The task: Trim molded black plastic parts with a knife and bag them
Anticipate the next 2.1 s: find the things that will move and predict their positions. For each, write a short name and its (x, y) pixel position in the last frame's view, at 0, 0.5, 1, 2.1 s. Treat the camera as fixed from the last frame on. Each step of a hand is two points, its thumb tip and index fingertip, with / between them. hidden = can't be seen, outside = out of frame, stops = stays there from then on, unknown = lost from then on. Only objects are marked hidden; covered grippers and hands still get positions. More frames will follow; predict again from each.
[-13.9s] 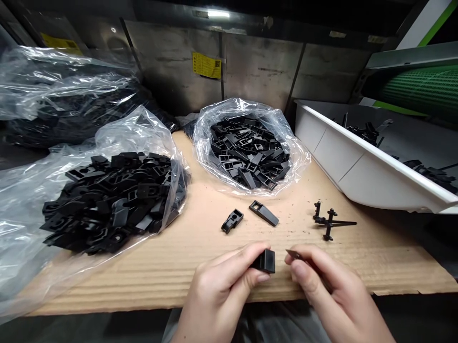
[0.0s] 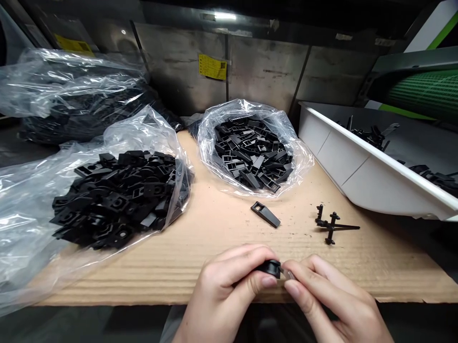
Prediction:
metal utility knife: hidden (300, 266) (296, 277) (317, 274)
black plastic clip: (269, 269) (273, 278) (277, 277) (278, 275)
left hand: (273, 274)/(287, 269) (280, 281)/(291, 292) (260, 274)/(288, 273) (267, 278)/(291, 261)

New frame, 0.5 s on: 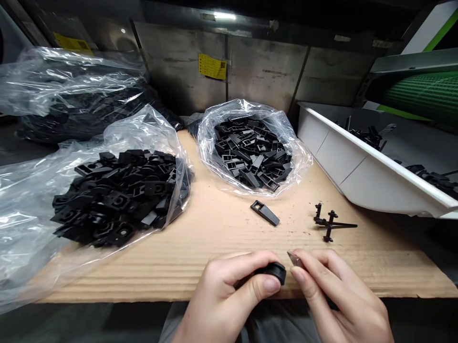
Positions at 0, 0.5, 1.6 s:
metal utility knife: (298, 263) (295, 273) (315, 269)
left hand: (280, 277)/(290, 287) (260, 270)/(288, 269) (267, 275)/(290, 257)
right hand: (299, 278)/(290, 261) (301, 278)/(291, 284) (294, 276)/(288, 263)

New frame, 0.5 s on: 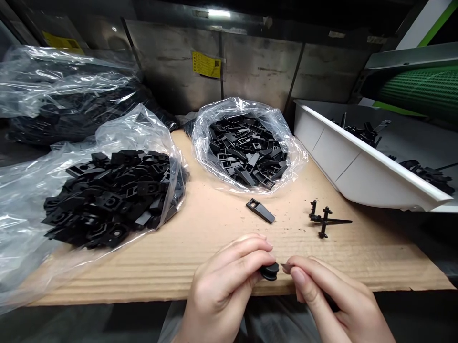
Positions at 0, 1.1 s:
metal utility knife: (288, 270) (307, 266)
left hand: (254, 268)/(280, 266) (261, 273)/(283, 254)
right hand: (294, 275)/(284, 281) (287, 273)/(281, 261)

